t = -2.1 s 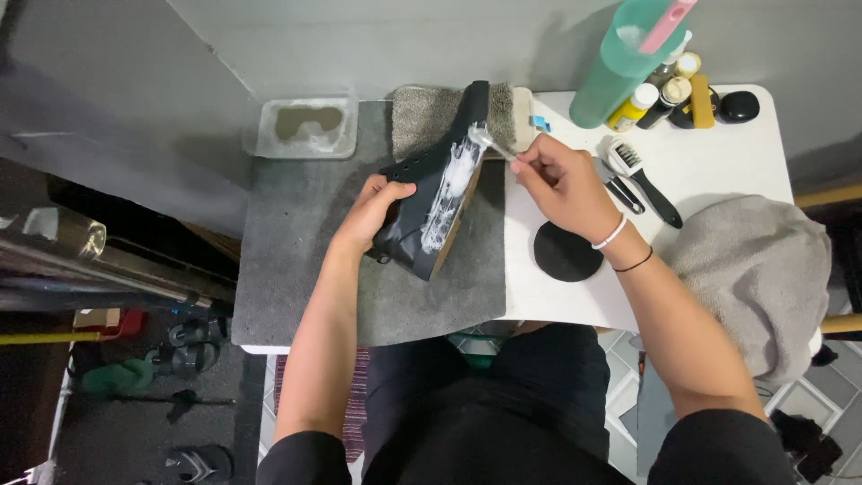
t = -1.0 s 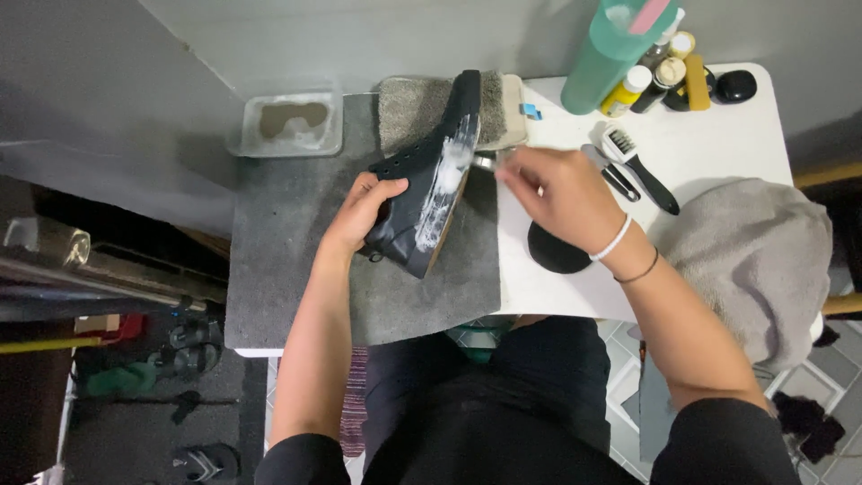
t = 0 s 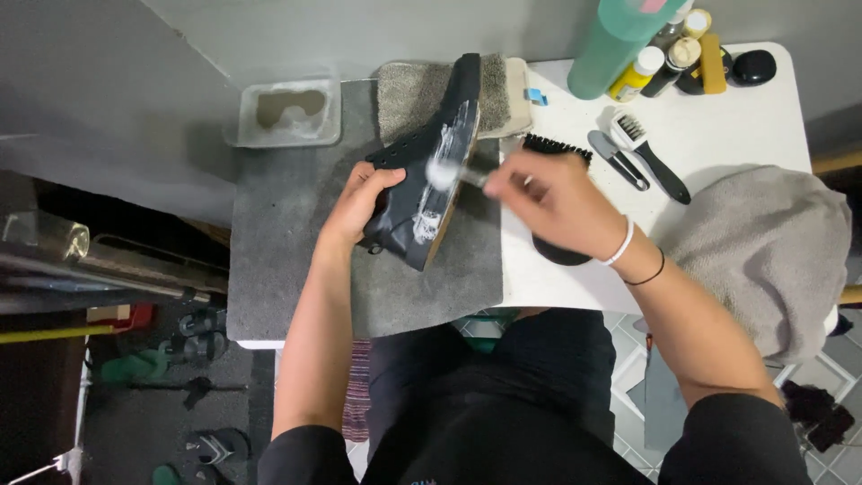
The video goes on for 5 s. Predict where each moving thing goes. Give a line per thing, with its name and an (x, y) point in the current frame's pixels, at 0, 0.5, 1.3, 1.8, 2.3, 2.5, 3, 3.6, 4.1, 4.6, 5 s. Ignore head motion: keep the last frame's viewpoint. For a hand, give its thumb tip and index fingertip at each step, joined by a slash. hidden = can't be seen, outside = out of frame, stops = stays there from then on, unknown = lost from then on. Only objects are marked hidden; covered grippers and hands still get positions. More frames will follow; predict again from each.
clear-handled toothbrush: (475, 179) (470, 207) (460, 219) (493, 152) (471, 216) (463, 228) (482, 161) (459, 222) (460, 202) (465, 193) (477, 183)
right hand: (495, 184)/(491, 193) (492, 212)/(496, 224) (480, 223)/(478, 230) (513, 164)/(517, 169) (495, 220)/(498, 235) (488, 230)/(492, 242) (499, 170)/(504, 178) (482, 227)/(484, 238) (478, 208)/(482, 218) (479, 194)/(488, 203) (493, 187)/(502, 196)

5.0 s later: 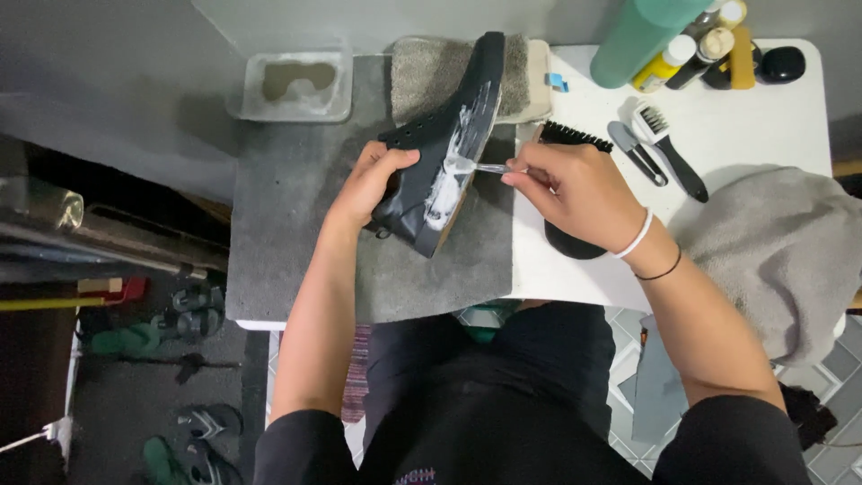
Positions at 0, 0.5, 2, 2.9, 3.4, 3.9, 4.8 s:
black leather sneaker: (439, 152) (438, 152) (440, 153) (440, 150) (437, 150) (438, 154) (418, 176)
clear-handled toothbrush: (496, 168) (510, 129) (514, 127) (520, 117) (511, 129) (478, 99) (319, 78)
left hand: (408, 151)/(386, 162) (408, 150)/(387, 164) (412, 153)/(391, 165) (412, 150)/(393, 163) (413, 151)/(391, 162) (417, 152)/(400, 161) (409, 151)/(367, 176)
right hand: (512, 174)/(521, 184) (533, 132)/(541, 146) (535, 139)/(537, 145) (538, 129)/(541, 136) (533, 144)/(539, 148) (506, 120)/(496, 108) (349, 62)/(348, 78)

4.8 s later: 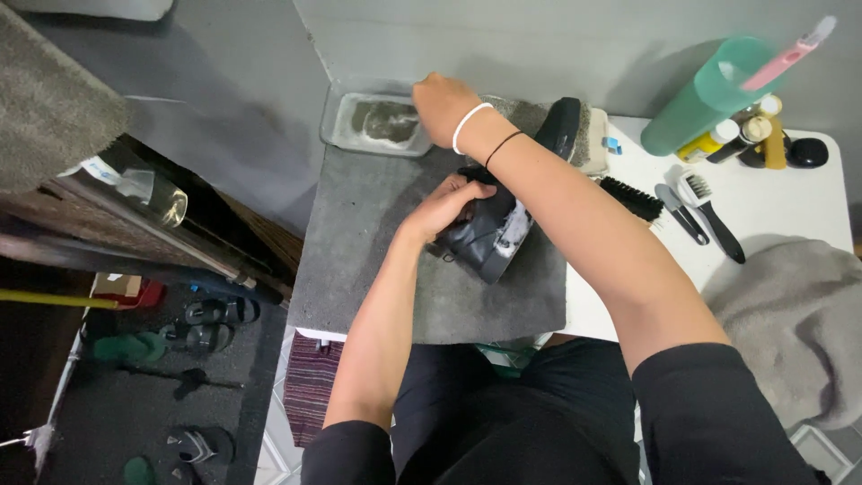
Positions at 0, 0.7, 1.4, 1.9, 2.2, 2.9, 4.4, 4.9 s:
black leather sneaker: (501, 212) (504, 201) stops
clear-handled toothbrush: (411, 120) (438, 104) (579, 207) (602, 169) (591, 180) (606, 160) (568, 222) (557, 232)
left hand: (495, 189)/(455, 206) (492, 188)/(449, 198) (478, 181)/(457, 190) (472, 189)/(450, 196) stops
right hand: (439, 110)/(436, 123) (453, 102)/(458, 117) (602, 216)/(589, 216) (626, 184)/(622, 189) (625, 188)/(623, 192) (629, 175)/(623, 178) (593, 234)/(588, 240) (578, 240)/(575, 247)

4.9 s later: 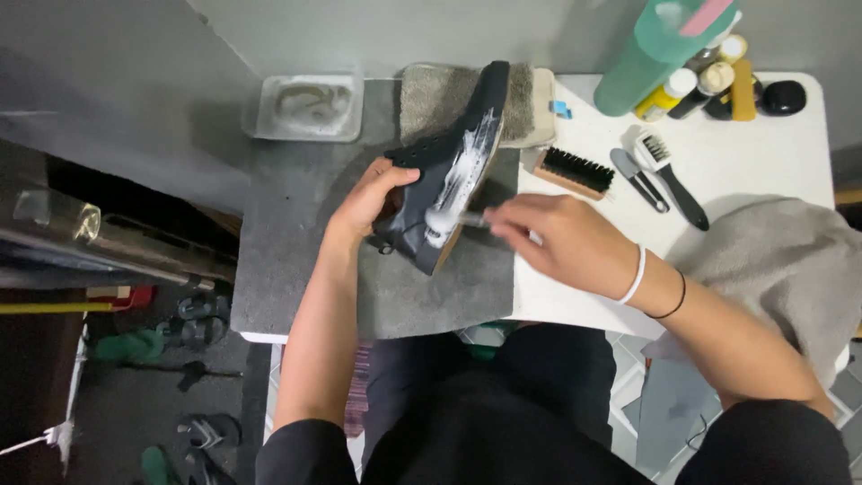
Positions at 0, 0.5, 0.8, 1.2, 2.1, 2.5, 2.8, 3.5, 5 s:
clear-handled toothbrush: (474, 220) (481, 193) (480, 191) (468, 218) (483, 194) (491, 196) (488, 206) (487, 199) (478, 211)
left hand: (413, 172)/(395, 184) (413, 168)/(393, 182) (412, 168)/(393, 185) (409, 169)/(391, 178) (410, 165)/(404, 174) (398, 163)/(403, 194) (397, 171)/(401, 181) (399, 178)/(408, 185) (402, 177)/(414, 188)
right hand: (497, 227)/(495, 235) (507, 205)/(501, 206) (504, 220)/(488, 218) (495, 227)/(488, 225) (512, 210)/(505, 213) (511, 213)/(505, 211) (511, 212)/(513, 219) (508, 205)/(504, 214) (499, 214)/(494, 224)

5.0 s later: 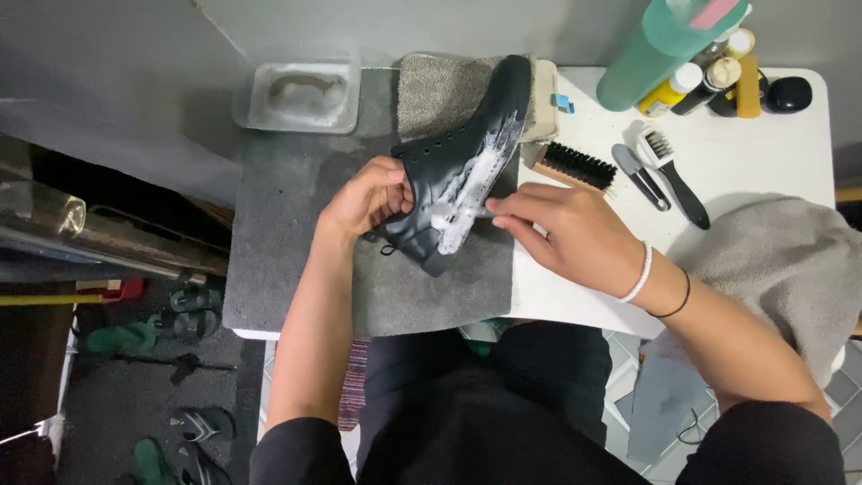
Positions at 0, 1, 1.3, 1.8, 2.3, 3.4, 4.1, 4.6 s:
clear-handled toothbrush: (480, 212) (482, 211) (487, 198) (489, 192) (498, 189) (509, 173) stops
right hand: (501, 215)/(495, 226) (501, 214)/(495, 224) (511, 201)/(507, 211) (514, 198)/(514, 208) (522, 195)/(524, 204) (540, 181)/(541, 192) (539, 180)/(539, 190) (533, 177)/(532, 190)

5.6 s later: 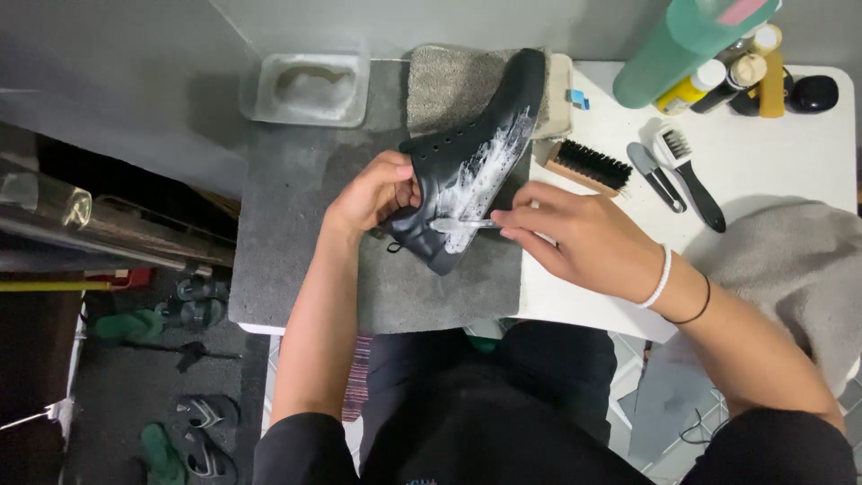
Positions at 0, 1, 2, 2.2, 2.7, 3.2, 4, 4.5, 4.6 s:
black leather sneaker: (466, 166) (465, 165) (465, 165) (464, 165) (462, 164) (459, 164) (450, 170) stops
clear-handled toothbrush: (480, 224) (476, 209) (492, 208) (496, 205) (503, 195) (516, 177) (549, 137) (546, 156) (562, 129)
left hand: (409, 170)/(414, 184) (405, 170)/(412, 181) (406, 171)/(407, 181) (409, 170)/(408, 180) (405, 169)/(402, 189) (401, 169)/(397, 197) (398, 170)/(399, 194) stops
right hand: (509, 227)/(503, 230) (512, 215)/(509, 229) (525, 210)/(521, 223) (527, 207)/(527, 220) (531, 198)/(528, 208) (547, 183)/(544, 195) (584, 155)/(575, 167) (580, 171)/(578, 182) (595, 145)/(590, 155)

